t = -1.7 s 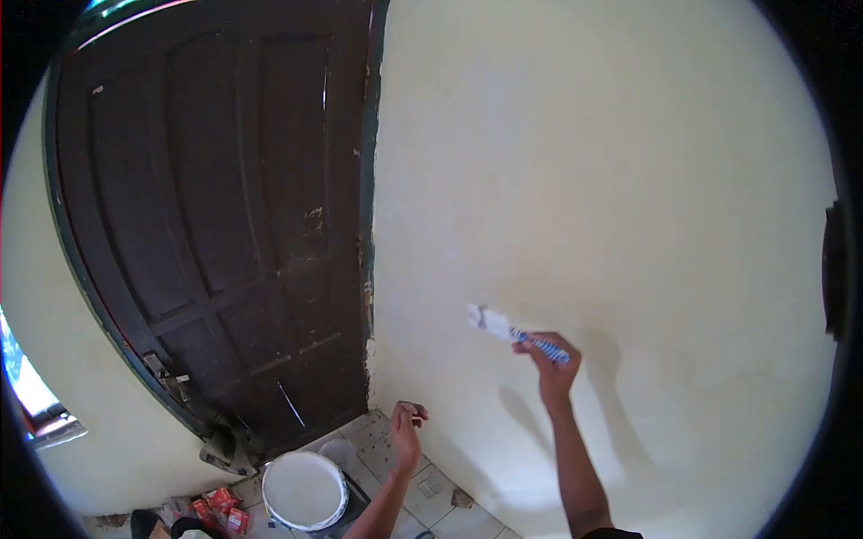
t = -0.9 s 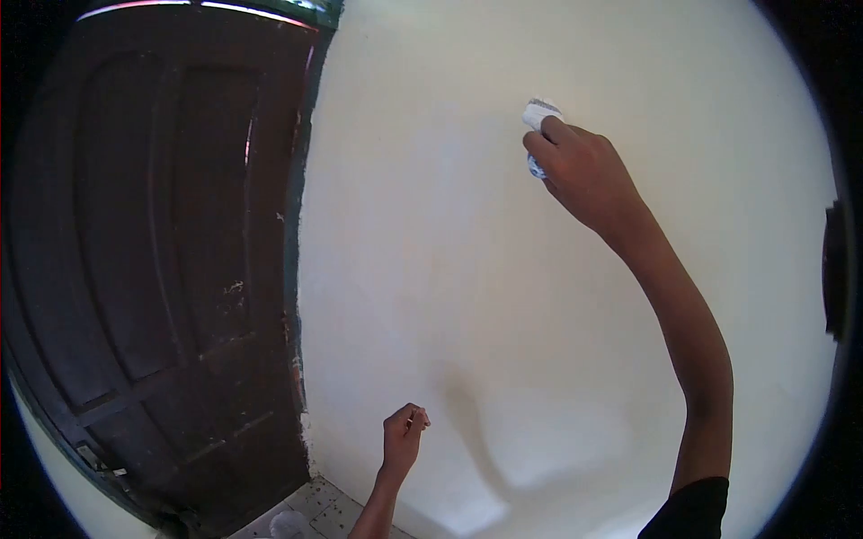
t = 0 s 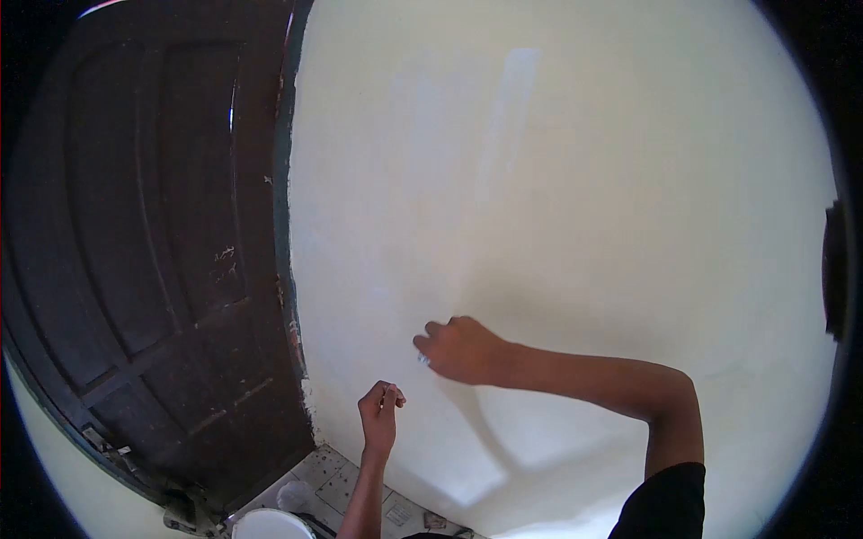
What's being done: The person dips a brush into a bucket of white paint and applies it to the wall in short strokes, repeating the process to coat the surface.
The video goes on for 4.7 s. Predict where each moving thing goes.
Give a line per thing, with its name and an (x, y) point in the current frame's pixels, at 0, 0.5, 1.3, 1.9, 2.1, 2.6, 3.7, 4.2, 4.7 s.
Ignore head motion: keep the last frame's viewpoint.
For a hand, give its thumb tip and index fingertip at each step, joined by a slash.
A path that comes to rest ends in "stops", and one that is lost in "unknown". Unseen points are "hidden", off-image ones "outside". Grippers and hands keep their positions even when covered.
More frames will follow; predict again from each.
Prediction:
paintbrush with blue handle: (425, 357) (507, 65) (459, 188) (463, 289) (445, 373) (479, 266) (465, 273) (465, 346) (475, 90)
left hand: (393, 386)/(401, 399) (395, 389)/(401, 402) (394, 393)/(399, 406) (395, 393)/(400, 408) (387, 394)/(394, 408) (391, 398)/(396, 411) (379, 401)/(387, 413) (379, 401)/(385, 414) (387, 402)/(391, 414)
right hand: (432, 355)/(433, 348) (488, 50)/(502, 46) (461, 199)/(461, 186) (446, 332)/(445, 322) (433, 405)/(435, 398) (475, 270)/(471, 255) (451, 305)/(449, 298) (466, 357)/(464, 346) (488, 116)/(468, 97)

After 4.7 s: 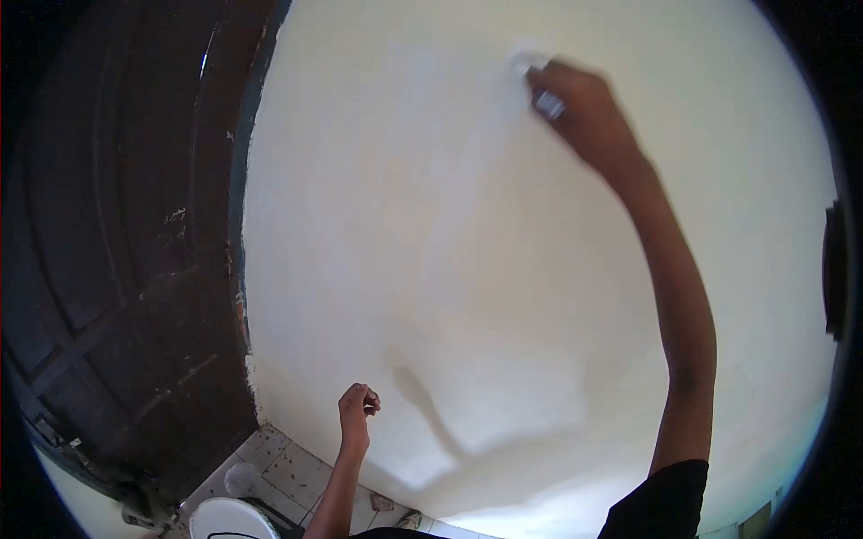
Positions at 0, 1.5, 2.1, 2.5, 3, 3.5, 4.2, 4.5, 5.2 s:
paintbrush with blue handle: (538, 81) (522, 94) (484, 181) (524, 88) (455, 255) (506, 141) (523, 107) (438, 233) (521, 161)
right hand: (543, 109)/(530, 85) (538, 80)/(541, 71) (481, 218)/(466, 206) (526, 78)/(529, 67) (464, 258)/(457, 251) (500, 174)/(485, 161) (508, 138)/(506, 126) (426, 274)/(423, 271) (504, 195)/(505, 188)

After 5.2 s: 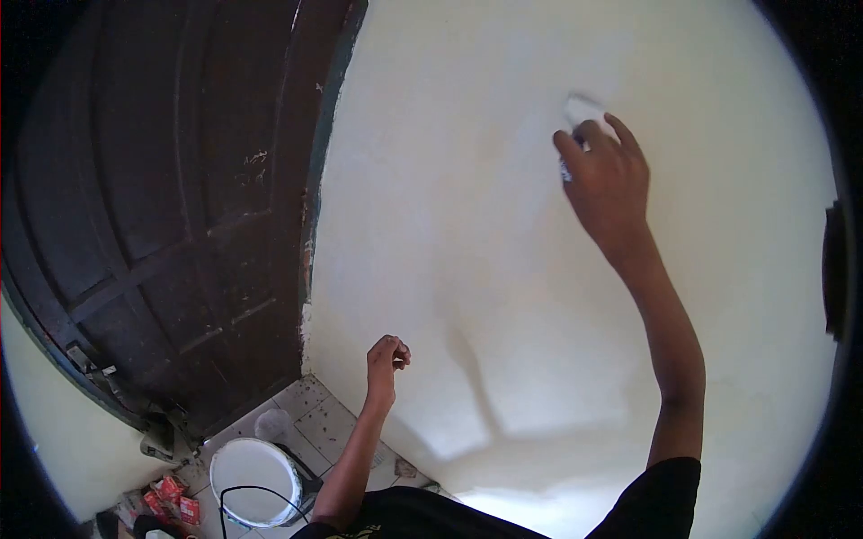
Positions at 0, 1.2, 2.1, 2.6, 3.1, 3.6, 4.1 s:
paintbrush with blue handle: (578, 127) (481, 276) (557, 199) (514, 266) (636, 76) (575, 175) (622, 49)
right hand: (561, 161)/(561, 153) (480, 298)/(473, 291) (563, 210)/(565, 199) (504, 295)/(501, 294) (631, 96)/(640, 91) (573, 181)/(572, 171) (625, 59)/(621, 45)

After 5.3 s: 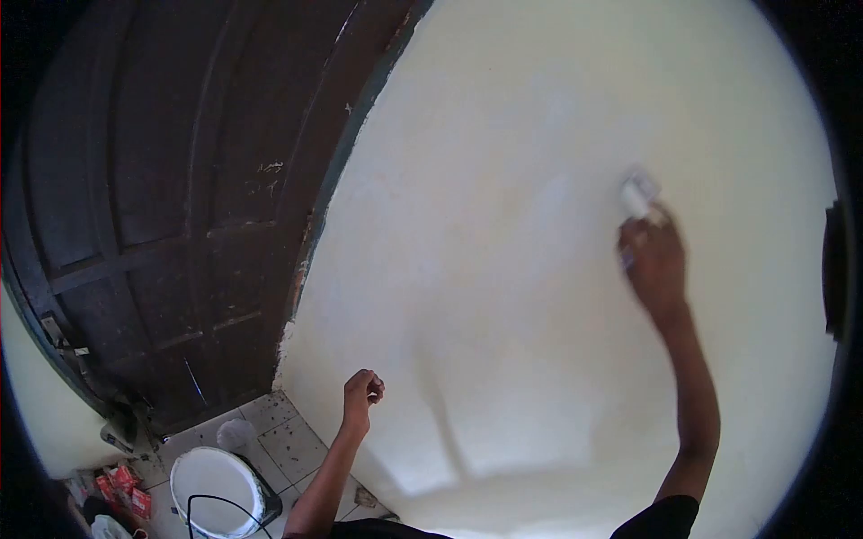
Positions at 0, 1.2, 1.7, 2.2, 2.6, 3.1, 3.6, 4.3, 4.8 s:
paintbrush with blue handle: (636, 212) (454, 383) (430, 391) (420, 401) (454, 381) (464, 382) (420, 416) (485, 354) (452, 387)
left hand: (370, 373)/(374, 385) (370, 374)/(371, 387) (421, 405)/(435, 410) (425, 412)/(432, 413) (444, 384)/(448, 408) (457, 381)/(451, 405) (420, 418)/(420, 429) (481, 342)/(475, 366) (446, 391)/(439, 411)
right hand: (628, 240)/(627, 232) (447, 409)/(447, 405) (450, 414)/(453, 413) (418, 446)/(422, 436) (491, 446)/(491, 441) (513, 420)/(514, 413) stops

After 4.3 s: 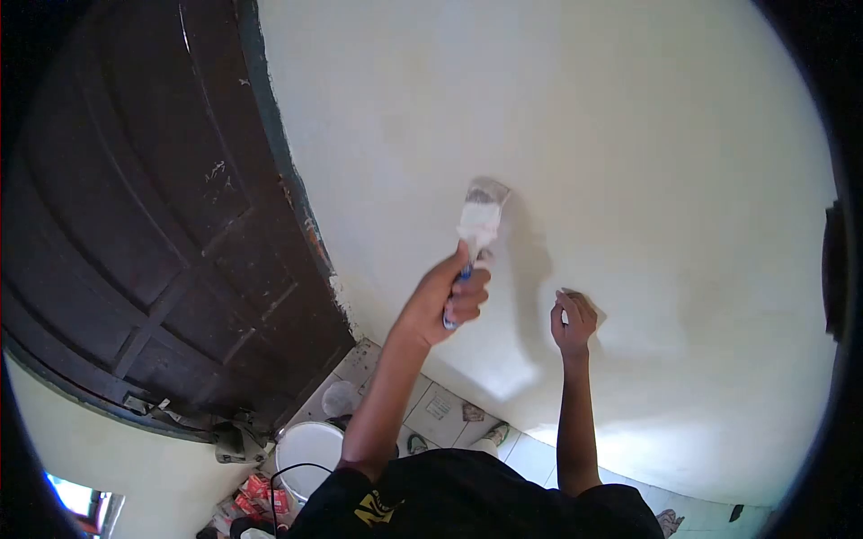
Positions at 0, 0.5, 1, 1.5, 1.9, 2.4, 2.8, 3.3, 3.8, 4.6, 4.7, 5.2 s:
paintbrush with blue handle: (473, 244) (478, 283) (467, 259) (475, 254) (450, 324) (452, 194) (451, 274) (446, 235) (455, 279) (472, 206) (472, 185) (465, 317)
left hand: (462, 231)/(466, 262) (472, 290)/(474, 315) (459, 259)/(470, 286) (466, 260)/(471, 290) (448, 320)/(452, 340) (446, 188)/(457, 220) (445, 276)/(451, 301) (447, 223)/(446, 250) (451, 280)/(447, 305) (471, 198)/(467, 235) (469, 181)/(466, 223) (461, 318)/(457, 341)

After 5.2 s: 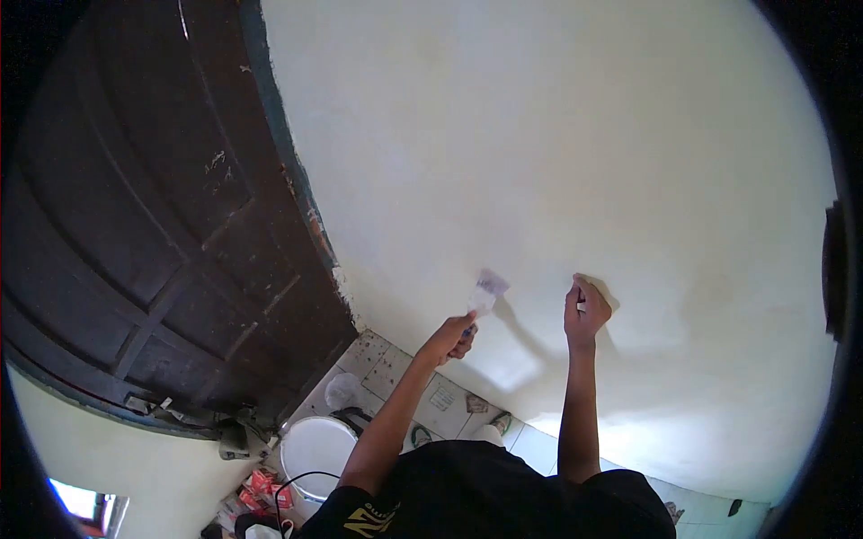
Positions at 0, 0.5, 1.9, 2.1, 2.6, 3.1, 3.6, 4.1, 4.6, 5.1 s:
paintbrush with blue handle: (477, 309) (476, 255) (462, 252) (467, 200) (474, 200) (447, 289) (463, 234) (458, 196) (432, 313) (457, 197)
left hand: (473, 310)/(469, 333) (478, 246)/(474, 272) (460, 246)/(460, 269) (465, 190)/(461, 221) (467, 198)/(467, 233) (446, 290)/(446, 311) (464, 224)/(468, 246) (451, 197)/(461, 232) (437, 312)/(439, 330) (456, 194)/(459, 227)

